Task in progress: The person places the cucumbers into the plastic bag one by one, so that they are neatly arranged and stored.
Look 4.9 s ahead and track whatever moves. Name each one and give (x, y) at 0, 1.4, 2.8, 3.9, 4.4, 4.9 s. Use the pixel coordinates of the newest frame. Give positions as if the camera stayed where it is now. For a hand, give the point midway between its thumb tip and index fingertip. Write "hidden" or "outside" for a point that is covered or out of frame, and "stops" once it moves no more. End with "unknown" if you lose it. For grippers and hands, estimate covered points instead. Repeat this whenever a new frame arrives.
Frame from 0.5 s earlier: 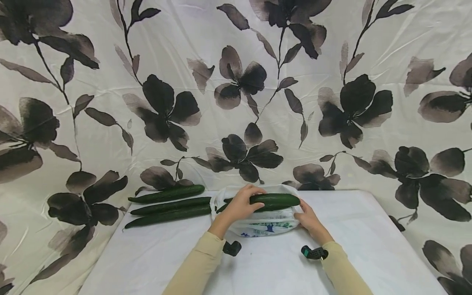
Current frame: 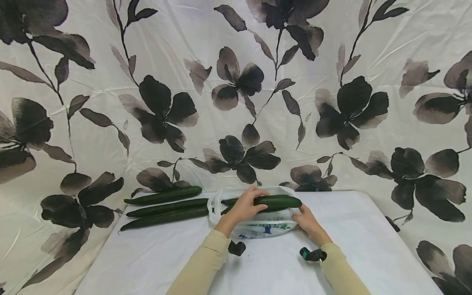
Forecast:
dark green cucumber: (262, 203) (257, 210) (257, 215) stops
left hand: (262, 200) (256, 208) (256, 214) (254, 215) (248, 211) (233, 205)

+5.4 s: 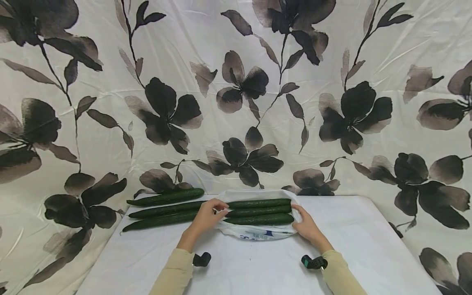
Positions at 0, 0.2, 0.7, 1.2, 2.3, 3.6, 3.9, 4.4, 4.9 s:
long dark green cucumber: (165, 220) (165, 220) (165, 220) (165, 220) (167, 219) (166, 212) (167, 205) (190, 192) (217, 184)
left hand: (221, 208) (217, 209) (208, 209) (198, 208) (181, 212) (176, 207) (175, 200) (196, 189) (222, 183)

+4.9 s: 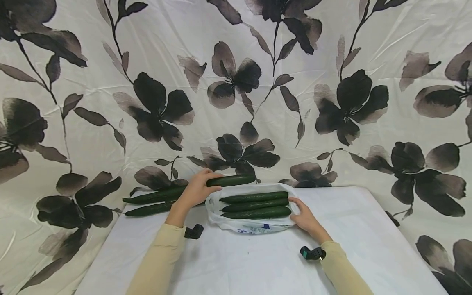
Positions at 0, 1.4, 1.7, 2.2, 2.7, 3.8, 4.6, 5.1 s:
long dark green cucumber: (212, 183) (267, 184) (265, 188) (256, 192) (253, 196) (250, 199) stops
left hand: (217, 181) (268, 185) (267, 187) (261, 190) (258, 194) (258, 196) (254, 198) (244, 199)

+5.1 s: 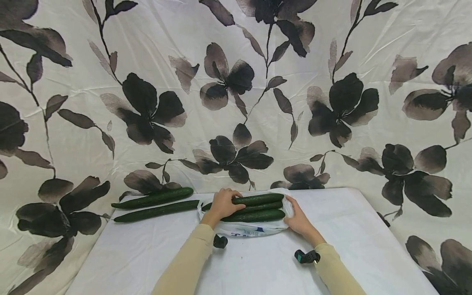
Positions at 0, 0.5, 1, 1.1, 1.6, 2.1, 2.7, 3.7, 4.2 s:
left hand: (238, 201) (220, 197) (204, 196) (201, 197) (186, 202) (169, 206) (159, 205) (161, 211) (158, 207)

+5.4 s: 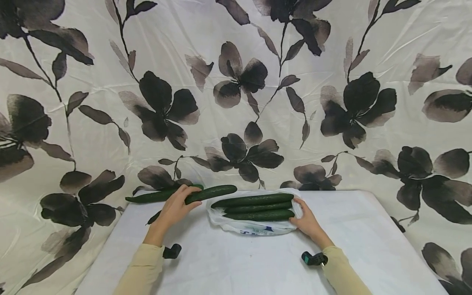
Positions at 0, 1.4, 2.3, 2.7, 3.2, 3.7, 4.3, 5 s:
long dark green cucumber: (191, 197) (232, 200) (253, 199) (265, 196) (264, 200) (260, 205) stops
left hand: (196, 195) (234, 197) (255, 198) (265, 195) (264, 200) (261, 202) (259, 204) (257, 206)
right hand: (284, 207) (285, 207) (285, 206) (286, 207) (288, 207) (287, 207) (290, 204) (291, 200)

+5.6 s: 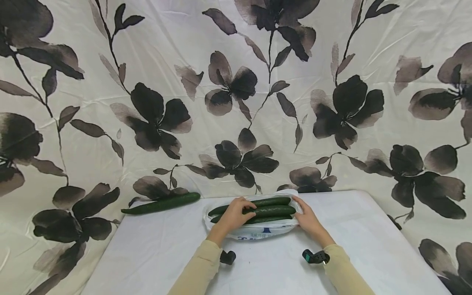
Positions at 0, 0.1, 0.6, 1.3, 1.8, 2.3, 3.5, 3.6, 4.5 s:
curved green cucumber: (162, 204) (162, 204) (162, 204) (162, 204) (162, 204) (161, 205) (161, 208) (160, 210) (164, 216)
left hand: (249, 210) (247, 209) (229, 206) (198, 204) (175, 205) (150, 202) (157, 206) (158, 206) (165, 213)

